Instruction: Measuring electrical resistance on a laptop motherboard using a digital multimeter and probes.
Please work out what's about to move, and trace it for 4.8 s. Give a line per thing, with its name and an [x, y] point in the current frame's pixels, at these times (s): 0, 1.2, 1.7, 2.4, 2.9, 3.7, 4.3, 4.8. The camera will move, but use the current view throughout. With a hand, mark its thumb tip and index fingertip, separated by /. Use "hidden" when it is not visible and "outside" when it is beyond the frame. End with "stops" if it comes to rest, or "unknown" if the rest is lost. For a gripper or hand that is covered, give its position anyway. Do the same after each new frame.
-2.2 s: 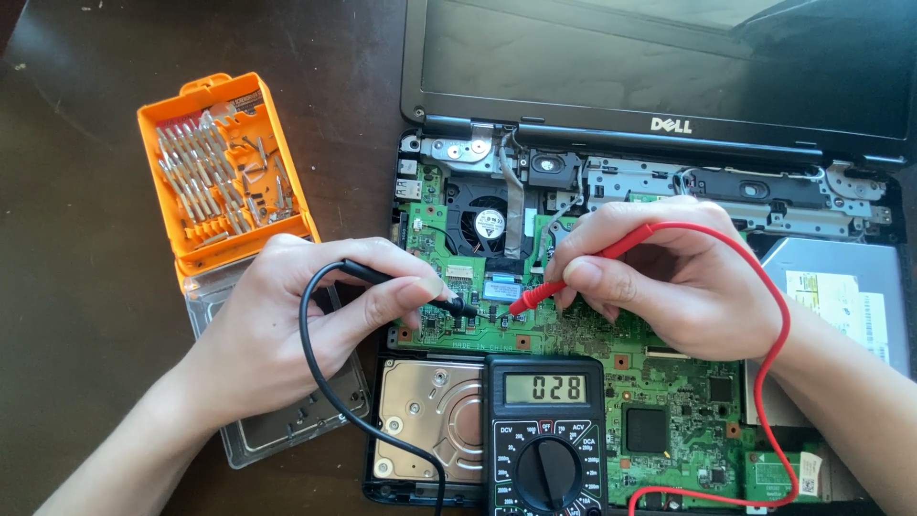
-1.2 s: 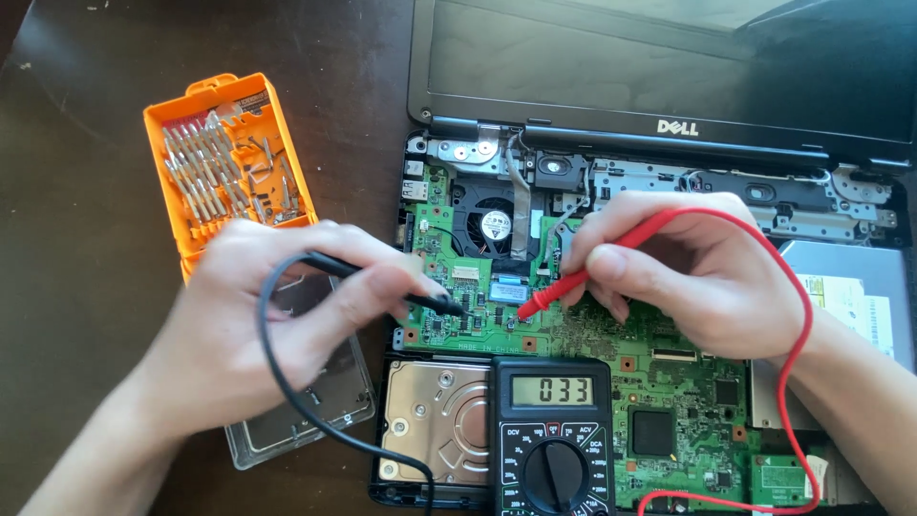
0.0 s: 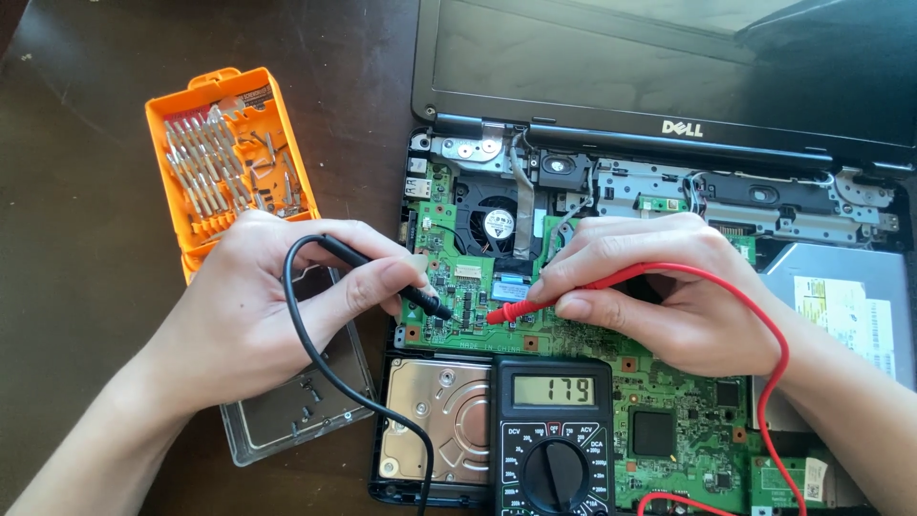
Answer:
right hand: [561, 305]/[535, 295] [563, 302]/[533, 300] [565, 300]/[530, 296] [561, 300]/[535, 299] [571, 286]/[543, 283] [565, 298]/[534, 288] stops

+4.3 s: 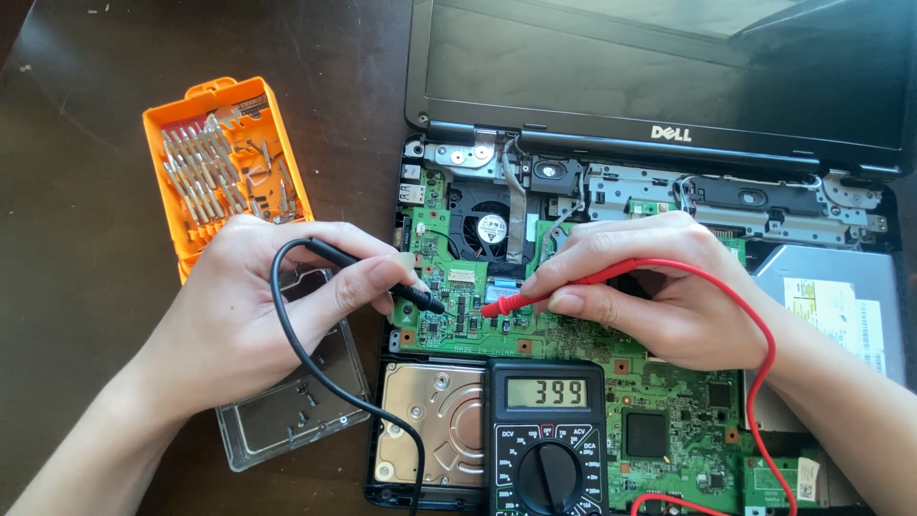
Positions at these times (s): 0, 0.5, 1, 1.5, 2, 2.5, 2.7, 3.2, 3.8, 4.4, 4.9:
black multimeter probe: [375, 275] [375, 275] [357, 262] [375, 277] stops
left hand: [394, 270]/[411, 285] [393, 269]/[410, 284] [373, 256]/[388, 267] [393, 274]/[409, 282] [396, 272]/[413, 280] [395, 276]/[412, 279] [395, 274]/[409, 279] [396, 278]/[410, 278] [395, 274]/[412, 277] [395, 274]/[409, 279] [389, 273]/[403, 278]
right hand: [556, 298]/[526, 289] [555, 298]/[525, 290] [571, 279]/[544, 286] [560, 296]/[530, 292] [558, 299]/[529, 295] [558, 297]/[530, 290] [559, 294]/[527, 291] [558, 292]/[529, 292] [558, 292]/[530, 287] [557, 292]/[528, 287] [562, 277]/[535, 280]

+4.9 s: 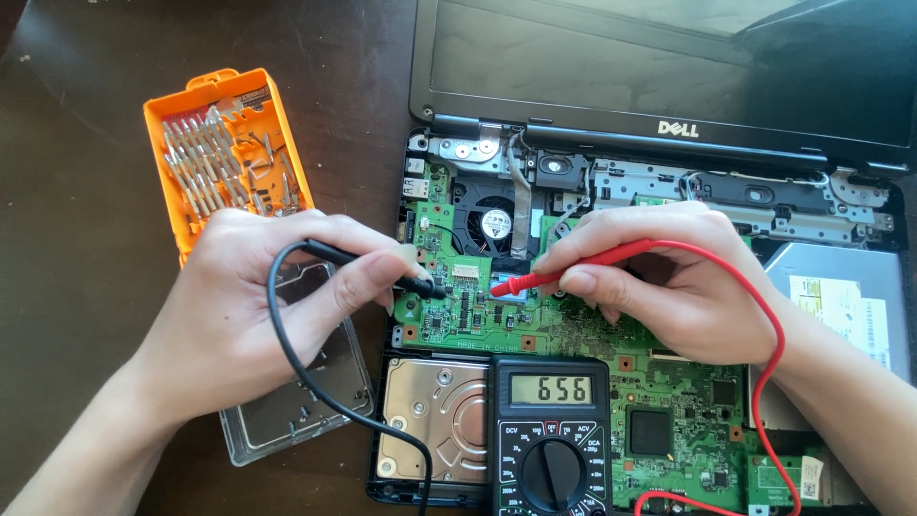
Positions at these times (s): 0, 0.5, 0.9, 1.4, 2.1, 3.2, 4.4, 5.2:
black multimeter probe: [375, 269] [379, 266] [379, 267] [380, 267] [379, 266] [342, 269] [343, 279] [349, 280]
red multimeter probe: [570, 268] [567, 270] [567, 270] [568, 269] [568, 270] [553, 311] [523, 316] [526, 316]
left hand: [394, 267]/[408, 272] [400, 265]/[416, 268] [400, 265]/[419, 271] [401, 263]/[420, 270] [402, 264]/[416, 270] [362, 266]/[371, 274] [368, 281]/[375, 281] [375, 280]/[381, 285]
right hand: [568, 273]/[541, 275] [561, 277]/[532, 277] [561, 280]/[529, 277] [565, 278]/[532, 276] [563, 280]/[533, 275] [552, 325]/[513, 316] [526, 337]/[489, 309] [528, 334]/[491, 320]

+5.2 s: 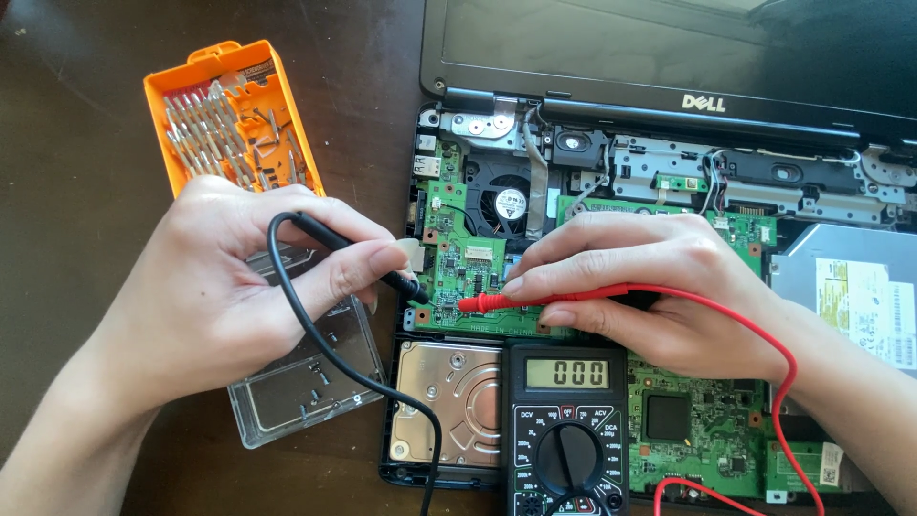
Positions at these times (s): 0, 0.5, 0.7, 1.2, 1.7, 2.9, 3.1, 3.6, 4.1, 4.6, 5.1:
black multimeter probe: [361, 258] [361, 262] [361, 262] [361, 264] [361, 265] [369, 261] [369, 261] [366, 267] [375, 272] [375, 273] [380, 280]
left hand: [389, 258]/[394, 264] [391, 264]/[396, 269] [393, 262]/[397, 267] [389, 265]/[397, 267] [390, 269]/[395, 268] [396, 263]/[404, 266] [397, 264]/[405, 267] [396, 269]/[404, 272] [404, 278]/[411, 273] [405, 279]/[415, 272] [410, 291]/[411, 280]
right hand: [547, 315]/[508, 300] [546, 312]/[507, 298] [551, 314]/[508, 294] [553, 314]/[510, 295] [556, 299]/[521, 285] [561, 296]/[521, 285] [560, 294]/[518, 286] [568, 300]/[522, 282] [561, 297]/[517, 289] stops

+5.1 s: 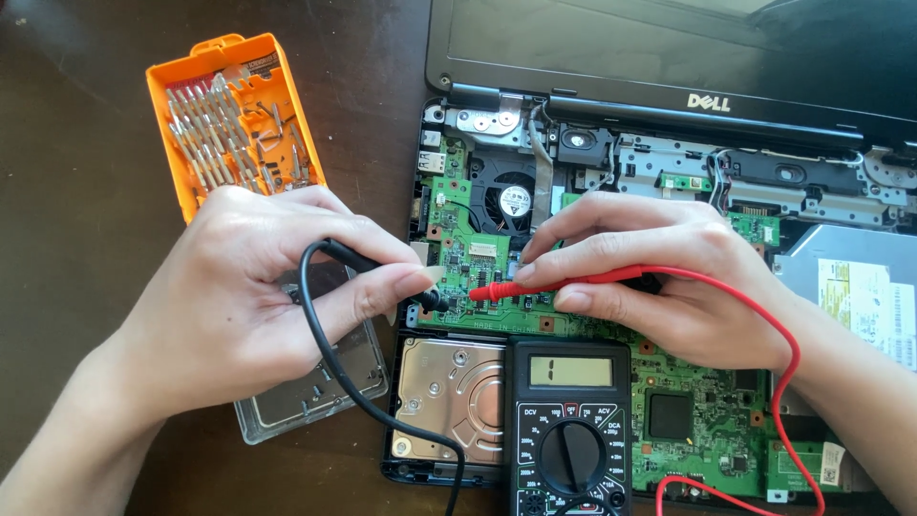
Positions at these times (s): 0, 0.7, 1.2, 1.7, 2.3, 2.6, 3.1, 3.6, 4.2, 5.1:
black multimeter probe: [385, 275] [361, 230] [349, 205] [356, 209] [358, 213] [358, 211] [367, 220] [394, 197] [499, 253] [523, 238]
red multimeter probe: [556, 282] [588, 213] [553, 249] [555, 237] [552, 248] [553, 245] [572, 234] [635, 160] [786, 131] [717, 218]
left hand: [415, 286]/[417, 275] [391, 229]/[394, 228] [380, 203]/[379, 196] [391, 211]/[392, 194] [394, 211]/[392, 196] [394, 211]/[392, 195] [403, 222]/[404, 206] [417, 210]/[424, 181] [525, 272]/[534, 245] [535, 241]/[546, 221]
right hand: [563, 297]/[521, 284] [581, 221]/[546, 206] [553, 266]/[514, 237] [557, 254]/[522, 223] [556, 264]/[518, 239] [557, 257]/[517, 235] [570, 250]/[538, 224] [637, 163]/[611, 147] [808, 76]/[762, 124] [729, 201]/[684, 217]

